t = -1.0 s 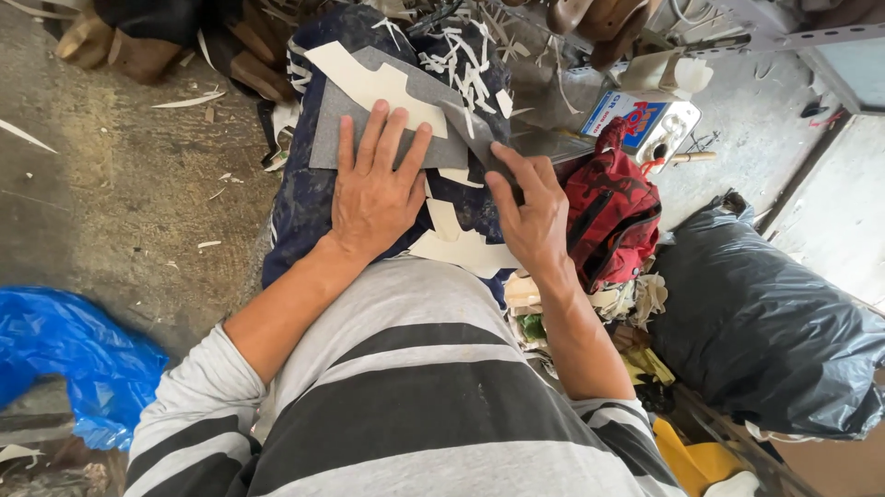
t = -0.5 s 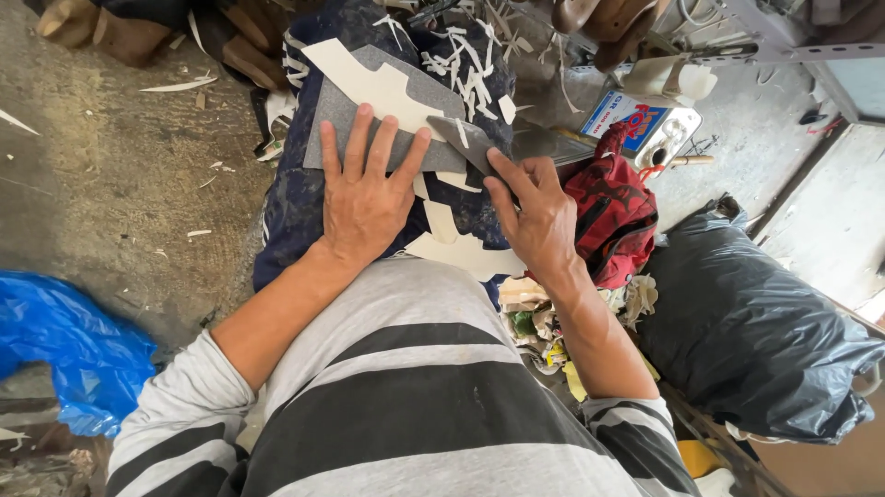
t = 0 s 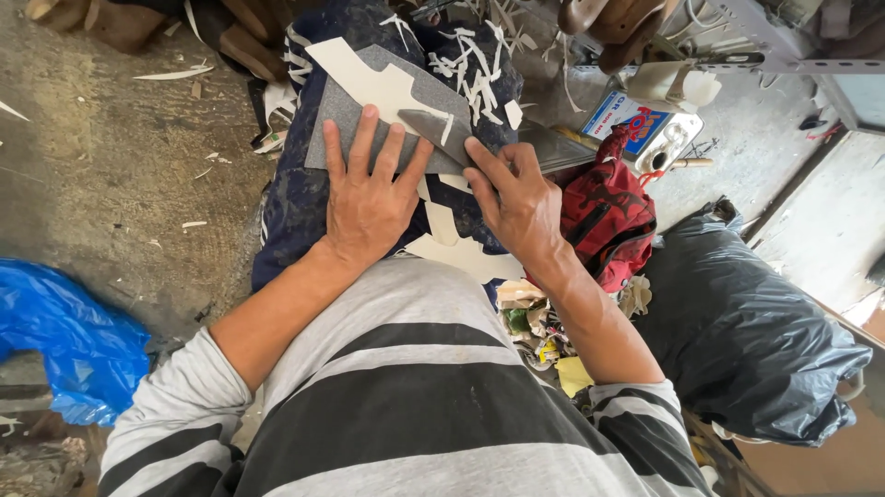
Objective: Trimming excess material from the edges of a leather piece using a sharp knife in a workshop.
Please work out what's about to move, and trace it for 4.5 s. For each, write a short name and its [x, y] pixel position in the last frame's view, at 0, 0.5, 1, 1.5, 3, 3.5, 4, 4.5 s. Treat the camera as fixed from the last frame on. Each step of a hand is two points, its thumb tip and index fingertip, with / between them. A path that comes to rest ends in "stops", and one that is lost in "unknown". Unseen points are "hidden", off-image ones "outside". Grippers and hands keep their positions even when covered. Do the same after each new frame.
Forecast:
cream leather piece: [379, 90] [378, 89] [379, 98] [392, 115] [396, 118] [395, 120] [393, 117] [417, 132]
steel skiving knife: [451, 138] [436, 131] [428, 130] [428, 134] [485, 91] [452, 146] [429, 138] [435, 147]
left hand: [410, 166]/[428, 140] [412, 169]/[427, 140] [409, 172]/[416, 136] [416, 176]/[421, 141] [402, 164]/[425, 128] [397, 176]/[421, 143] [400, 173]/[416, 146] [419, 191]/[433, 160]
right hand: [472, 171]/[470, 145] [459, 166]/[457, 139] [454, 163]/[452, 137] [448, 167]/[449, 141] [491, 135]/[495, 103] [477, 176]/[474, 151] [453, 167]/[451, 143] [456, 174]/[455, 150]

